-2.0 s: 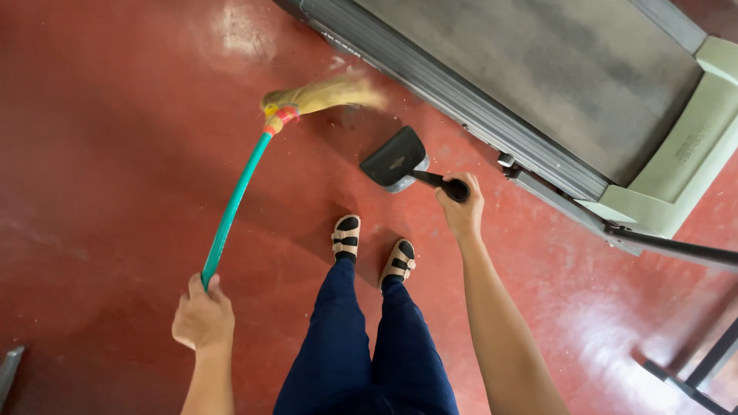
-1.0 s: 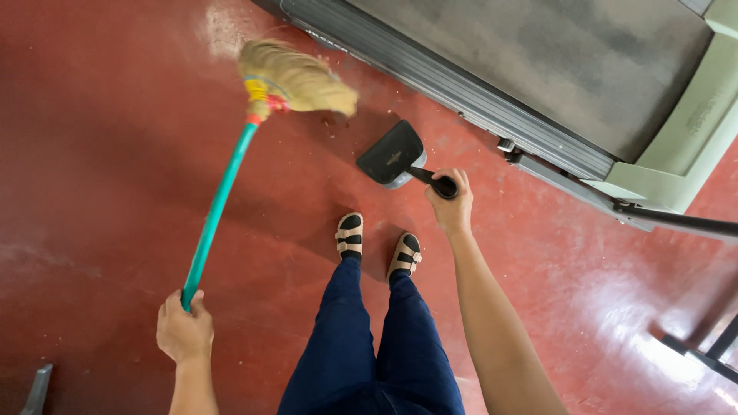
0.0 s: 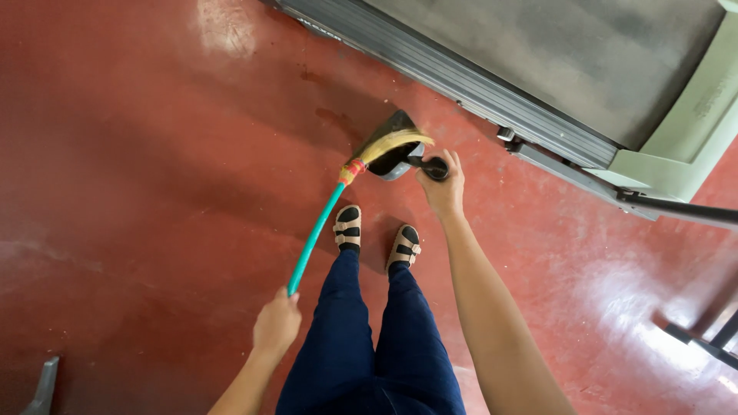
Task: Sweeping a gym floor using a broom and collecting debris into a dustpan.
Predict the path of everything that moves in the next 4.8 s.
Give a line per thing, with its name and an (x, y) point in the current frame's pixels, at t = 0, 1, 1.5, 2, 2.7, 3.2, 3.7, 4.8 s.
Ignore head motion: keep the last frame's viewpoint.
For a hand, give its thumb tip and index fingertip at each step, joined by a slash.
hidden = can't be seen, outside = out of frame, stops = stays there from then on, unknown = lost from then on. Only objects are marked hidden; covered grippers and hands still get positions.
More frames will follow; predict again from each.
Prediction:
straw broom with teal handle: (341, 187) (383, 128) (451, 219) (322, 229) (371, 220) (514, 279) (446, 239) (468, 165)
black long-handled dustpan: (404, 157) (487, 191) (505, 208) (499, 243) (551, 282) (590, 291) (588, 292) (532, 236)
left hand: (293, 297)/(287, 296) (391, 213)/(379, 215) (381, 318)/(369, 308) (297, 351)/(291, 350) (398, 295)/(393, 299) (486, 349)/(473, 347) (433, 339)/(421, 332) (451, 202)/(452, 183)
right hand: (419, 173)/(426, 163) (529, 224)/(545, 218) (551, 237)/(564, 231) (542, 294)/(557, 289) (607, 329)/(630, 330) (635, 313)/(655, 310) (620, 319)/(640, 319) (569, 303)/(590, 298)

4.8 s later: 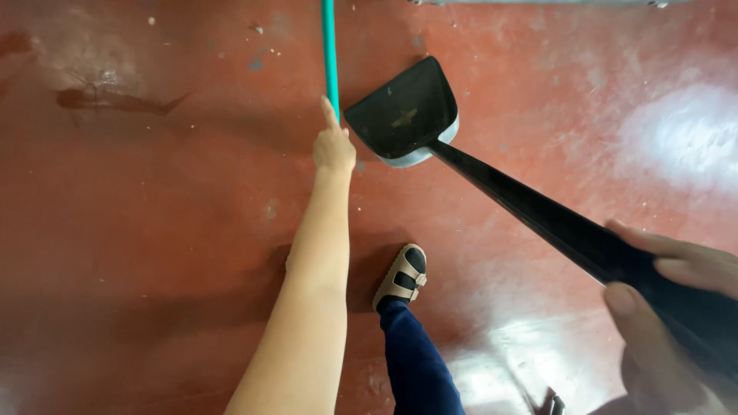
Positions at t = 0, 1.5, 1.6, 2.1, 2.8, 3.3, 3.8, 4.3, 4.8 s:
straw broom with teal handle: (330, 52) outside outside (252, 212) (302, 365) outside (340, 267) (715, 222) (403, 363)
black long-handled dustpan: (434, 141) (415, 167) (416, 167) (412, 171) (691, 300) outside outside outside outside
left hand: (340, 132)/(321, 99) (12, 349)/outside (67, 303)/(57, 289) outside/(185, 396) outside outside (448, 362)/(440, 356) outside outside
right hand: (603, 295)/(671, 268) (571, 231)/(624, 218) (572, 228)/(630, 213) (530, 196)/(580, 175) outside outside outside outside outside

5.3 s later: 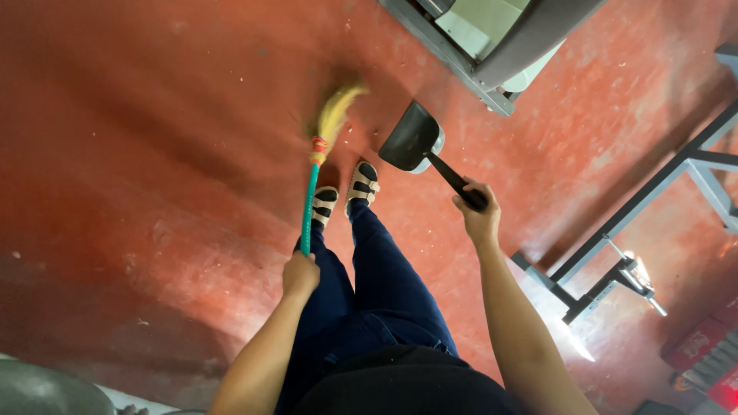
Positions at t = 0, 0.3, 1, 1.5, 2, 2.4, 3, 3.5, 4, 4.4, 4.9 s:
straw broom with teal handle: (317, 161) (277, 103) (356, 124) (307, 142) (369, 168) (345, 101) (487, 188) (501, 264) (575, 285) (603, 209) (574, 221)
black long-handled dustpan: (424, 150) (419, 162) (421, 174) (429, 179) (442, 197) (488, 234) (539, 259) (546, 292) (571, 353) (569, 335) (575, 302)
left hand: (312, 255)/(306, 262) (263, 223)/(260, 225) (301, 197)/(294, 189) (287, 236)/(280, 238) (293, 265)/(281, 256) (311, 187)/(302, 191) (439, 240)/(427, 237) (417, 309)/(407, 287) (472, 299)/(469, 274) (525, 226)/(514, 214) (528, 223)/(515, 217)
right hand: (452, 198)/(465, 190) (446, 211)/(461, 204) (453, 201)/(470, 199) (440, 217)/(455, 213) (462, 237)/(478, 237) (514, 282)/(529, 288) (557, 288)/(570, 292) (559, 328)/(570, 336) (574, 396)/(578, 407) (572, 359)/(577, 368) (577, 326)/(580, 336)

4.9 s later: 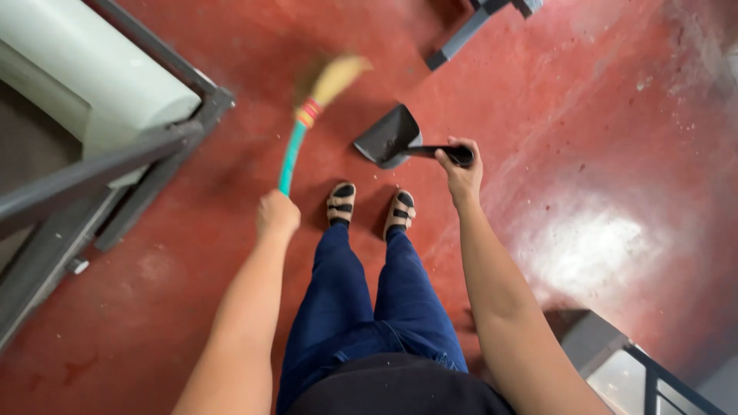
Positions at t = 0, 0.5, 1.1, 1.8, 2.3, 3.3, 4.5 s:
straw broom with teal handle: (303, 122) (408, 137) (646, 33) outside outside hidden hidden
black long-handled dustpan: (404, 145) (465, 149) outside outside outside hidden hidden
left hand: (284, 204)/(284, 207) (303, 253)/(302, 235) (522, 151)/(507, 142) outside outside unknown
right hand: (436, 151)/(454, 144) (534, 166)/(551, 165) outside outside outside unknown

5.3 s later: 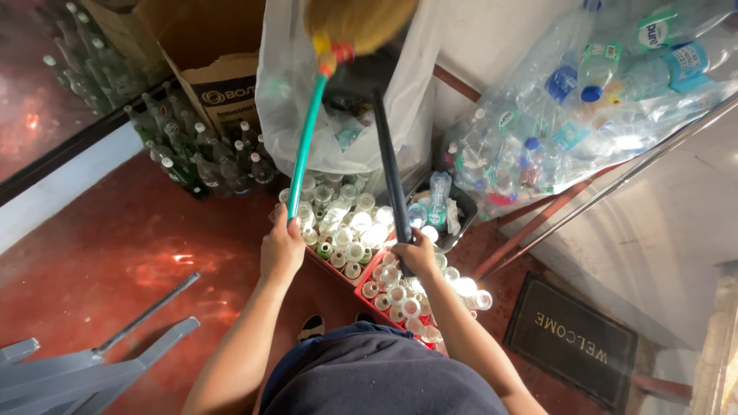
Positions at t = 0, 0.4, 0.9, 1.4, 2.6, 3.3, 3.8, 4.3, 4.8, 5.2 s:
straw broom with teal handle: (319, 88) (305, 84) (298, 83) (300, 113) (332, 114) (329, 144) (248, 250) outside outside outside
black long-handled dustpan: (378, 101) (376, 78) (392, 80) (405, 97) (420, 94) (417, 108) (381, 150) (254, 414) outside outside
left hand: (296, 224)/(286, 207) (298, 204)/(286, 186) (297, 202)/(283, 180) (285, 208)/(300, 200) (315, 222)/(303, 206) (326, 263)/(315, 257) (307, 358)/(304, 333) outside outside outside
right hand: (395, 249)/(400, 232) (405, 240)/(408, 221) (418, 234)/(419, 217) (438, 208)/(423, 200) (442, 224)/(449, 191) (444, 240)/(448, 209) (422, 263)/(407, 238) outside/(316, 394) outside outside

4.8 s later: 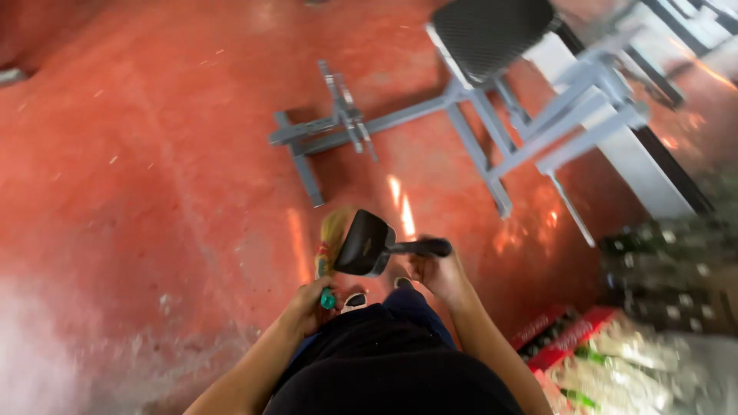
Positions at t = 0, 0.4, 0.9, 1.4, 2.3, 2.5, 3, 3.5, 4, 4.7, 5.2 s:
straw broom with teal handle: (324, 254) (232, 281) (194, 189) (172, 71) outside outside outside outside outside outside outside
black long-handled dustpan: (381, 246) (290, 211) (268, 138) (221, 52) outside outside outside outside outside outside outside
left hand: (335, 283)/(334, 292) (259, 300)/(259, 302) (223, 200)/(221, 206) (191, 119)/(192, 126) outside outside outside outside outside outside outside
right hand: (424, 235)/(419, 244) (326, 188)/(319, 172) (273, 113)/(273, 95) (235, 32)/(240, 21) outside outside outside outside outside outside outside

